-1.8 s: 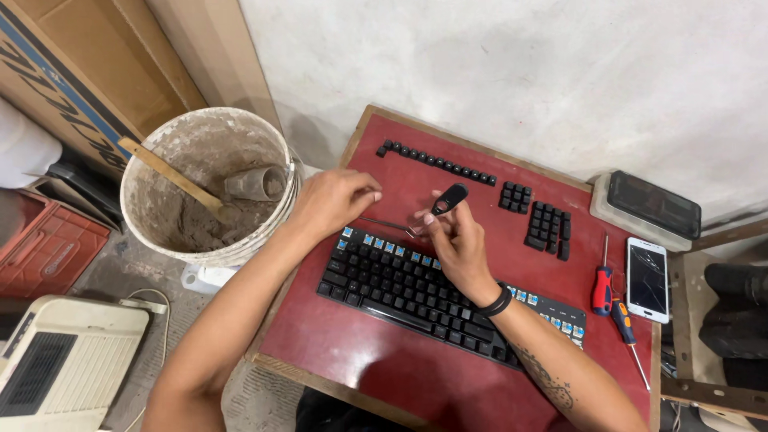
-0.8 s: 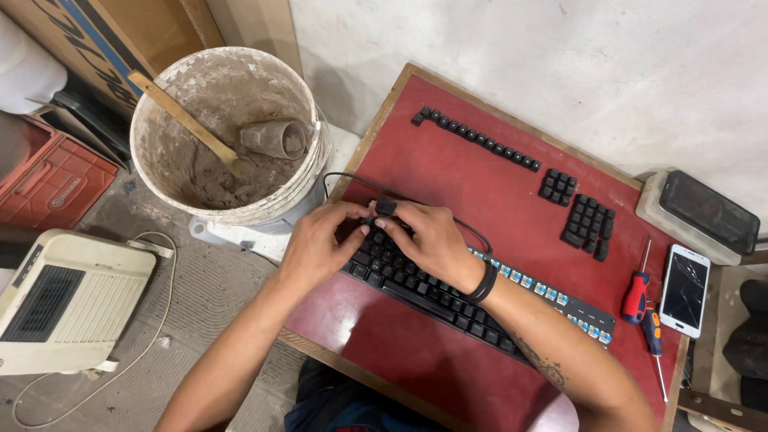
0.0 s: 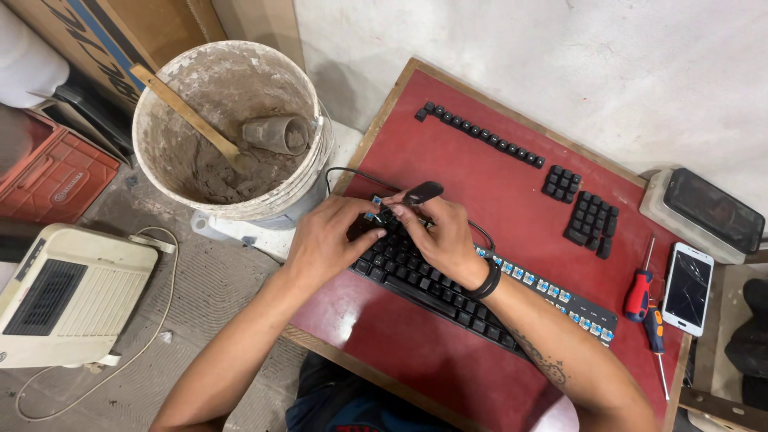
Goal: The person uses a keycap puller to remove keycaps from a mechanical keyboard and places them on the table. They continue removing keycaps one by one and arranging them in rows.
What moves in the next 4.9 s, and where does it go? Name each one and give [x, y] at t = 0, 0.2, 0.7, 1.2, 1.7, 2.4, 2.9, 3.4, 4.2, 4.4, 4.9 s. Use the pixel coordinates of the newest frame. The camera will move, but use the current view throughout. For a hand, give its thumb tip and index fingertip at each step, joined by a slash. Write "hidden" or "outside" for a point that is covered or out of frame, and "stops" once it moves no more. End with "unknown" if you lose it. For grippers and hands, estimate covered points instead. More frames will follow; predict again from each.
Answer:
black-handled wire keycap puller: [418, 196] [425, 191] [439, 189] [450, 179] [450, 179] [435, 192] [440, 188] [498, 175] [504, 189] stops
black keycap: [383, 215] [383, 213] [387, 210] [399, 198] [400, 198] [396, 201] [406, 201] [415, 157] [425, 137] [427, 132] [433, 119]
left hand: [379, 229]/[377, 210] [381, 219]/[383, 207] [386, 211]/[395, 194] [372, 218]/[371, 215] [381, 221]/[377, 221] [389, 211]/[391, 193] [405, 212]/[401, 195] [408, 162]/[412, 153] [428, 129]/[428, 123] stops
right hand: [397, 205]/[392, 195] [400, 206]/[398, 196] [414, 198]/[408, 191] [426, 189]/[421, 184] [426, 189]/[420, 183] [413, 196]/[412, 187] [418, 193]/[416, 187] [480, 183]/[478, 175] [483, 196]/[481, 191] stops

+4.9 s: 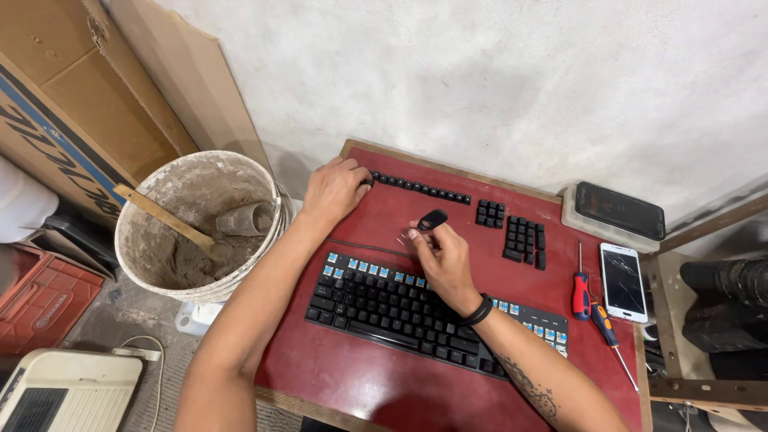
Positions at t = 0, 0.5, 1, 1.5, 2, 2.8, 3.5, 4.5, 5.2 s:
black-handled wire keycap puller: [427, 223] [399, 233] [349, 256] [348, 268] [358, 264] [384, 235] [393, 226] [382, 237] [397, 225]
black keycap: hidden hidden [338, 279] [338, 279] [338, 279] [350, 264] [357, 254] [353, 256] [371, 241]
left hand: [367, 189]/[366, 181] [340, 259]/[346, 253] [331, 278]/[335, 257] [335, 283]/[338, 257] [335, 284]/[338, 259] [348, 273]/[350, 256] [345, 276]/[343, 278] [352, 265]/[347, 251] [370, 246]/[366, 240]
right hand: [411, 232]/[409, 226] [383, 250]/[382, 236] [342, 265]/[338, 258] [340, 270]/[336, 264] [345, 268]/[340, 265] [366, 248]/[361, 244] [375, 238]/[371, 236] [367, 246]/[364, 237] [383, 231]/[380, 224]

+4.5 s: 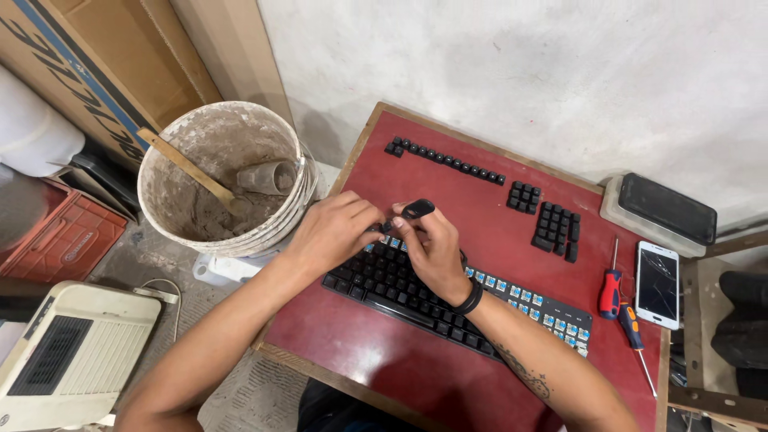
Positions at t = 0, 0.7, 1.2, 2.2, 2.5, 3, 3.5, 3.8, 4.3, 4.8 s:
black-handled wire keycap puller: [414, 211] [431, 200] [484, 206] [479, 205] [459, 211] [394, 231] [405, 240] [419, 225] stops
black keycap: [382, 228] [402, 215] [397, 174] [404, 161] stops
black keycap: hidden hidden hidden hidden hidden hidden [381, 254] [387, 242] [390, 239] [393, 237]
left hand: [378, 237]/[375, 222] [399, 219]/[396, 213] [391, 181]/[394, 177] [409, 165]/[408, 160] [397, 217]/[399, 214] [374, 235]/[381, 232] [372, 242]/[382, 236] [386, 252]/[390, 226] [395, 248]/[391, 227] [397, 244]/[387, 229]
right hand: [397, 220]/[395, 210] [416, 206]/[414, 198] [470, 209]/[467, 202] [461, 212]/[457, 201] [441, 225]/[441, 209] [389, 241]/[382, 226] [393, 240]/[384, 232] [401, 232]/[398, 224] stops

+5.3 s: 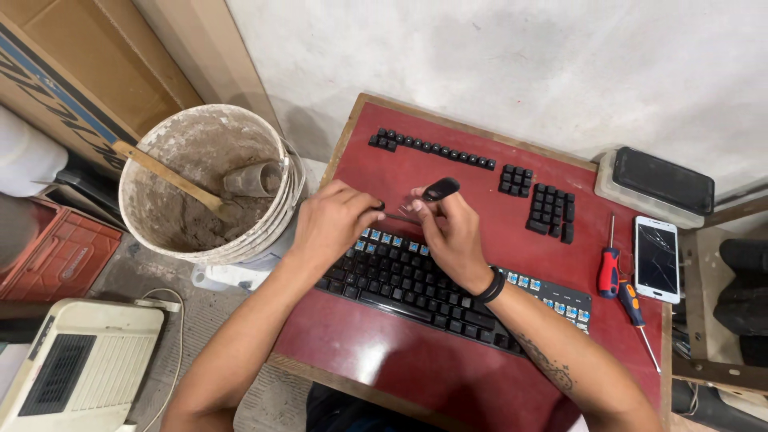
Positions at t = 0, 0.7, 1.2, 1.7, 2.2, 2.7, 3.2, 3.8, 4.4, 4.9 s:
black-handled wire keycap puller: [436, 192] [458, 207] [458, 207] [437, 213] [395, 228] [393, 245] [416, 223] [421, 220] [456, 195] [467, 206]
black keycap: [379, 206] [402, 156] [401, 152] stops
black keycap: hidden hidden hidden hidden hidden [380, 254] [385, 238] [394, 238] [395, 200] [407, 169]
left hand: [378, 213]/[377, 208] [398, 161]/[398, 157] [400, 153]/[401, 147] [382, 226]/[386, 222] [371, 235]/[375, 237] [371, 240]/[376, 238] [388, 250]/[392, 218] [390, 244]/[387, 234] [394, 205]/[388, 199] [402, 174]/[399, 169]
right hand: [417, 203]/[414, 195] [441, 215]/[439, 207] [441, 216]/[440, 208] [420, 226]/[416, 209] [386, 239]/[379, 224] [387, 246]/[377, 236] [400, 230]/[395, 220] [405, 225]/[402, 217] [437, 205]/[436, 197] [449, 217]/[448, 208]

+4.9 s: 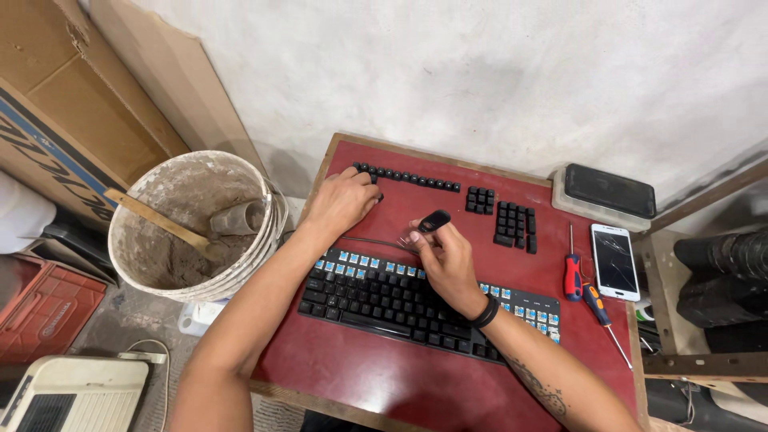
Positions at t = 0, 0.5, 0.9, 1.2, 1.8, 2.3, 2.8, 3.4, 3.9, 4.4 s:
black-handled wire keycap puller: [430, 223] [430, 225] [424, 227] [396, 241] [378, 265] [399, 240] [395, 242] [417, 217] stops
black keycap: [379, 197] [379, 188] [378, 180] stops
black keycap: hidden hidden hidden [381, 270] [376, 262] [373, 255] [375, 258] [374, 239] [382, 210] [395, 194]
left hand: [375, 202]/[372, 198] [379, 187]/[377, 181] [373, 214]/[370, 209] [366, 255]/[368, 252] [367, 256]/[369, 251] [370, 272]/[376, 243] [377, 270]/[374, 233] [370, 246]/[370, 239] [377, 215]/[378, 211] [389, 199]/[387, 193]
right hand: [415, 235]/[413, 227] [416, 236]/[414, 228] [410, 239]/[406, 226] [385, 253]/[381, 246] [372, 264]/[364, 261] [385, 245]/[380, 242] [382, 246]/[377, 239] [406, 227]/[399, 222] stops

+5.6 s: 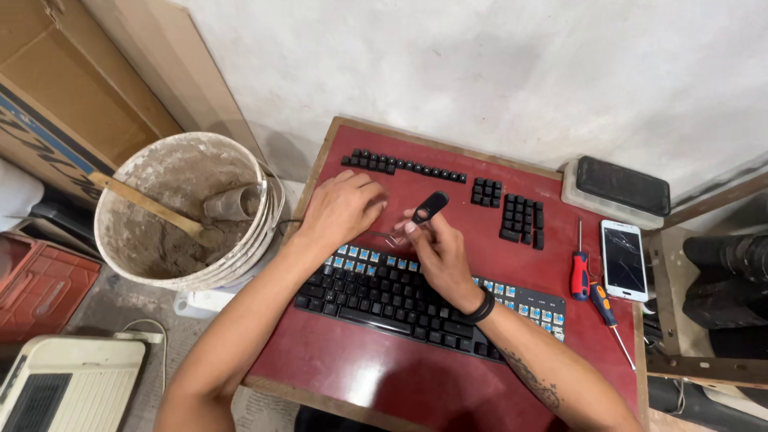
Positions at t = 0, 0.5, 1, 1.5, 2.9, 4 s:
black-handled wire keycap puller: [426, 211] [394, 245] [399, 267] [410, 241] [438, 224] [424, 225]
black keycap: hidden [378, 271] [378, 271] [382, 257] [398, 191] [396, 172]
left hand: [383, 206]/[380, 196] [373, 249]/[375, 246] [373, 251]/[373, 248] [385, 267]/[391, 229] [393, 194]/[393, 190] [385, 252]/[387, 247]
right hand: [409, 225]/[404, 215] [383, 258]/[383, 250] [389, 265]/[381, 261] [395, 248]/[393, 241] [420, 235]/[420, 228] [407, 244]/[403, 228]

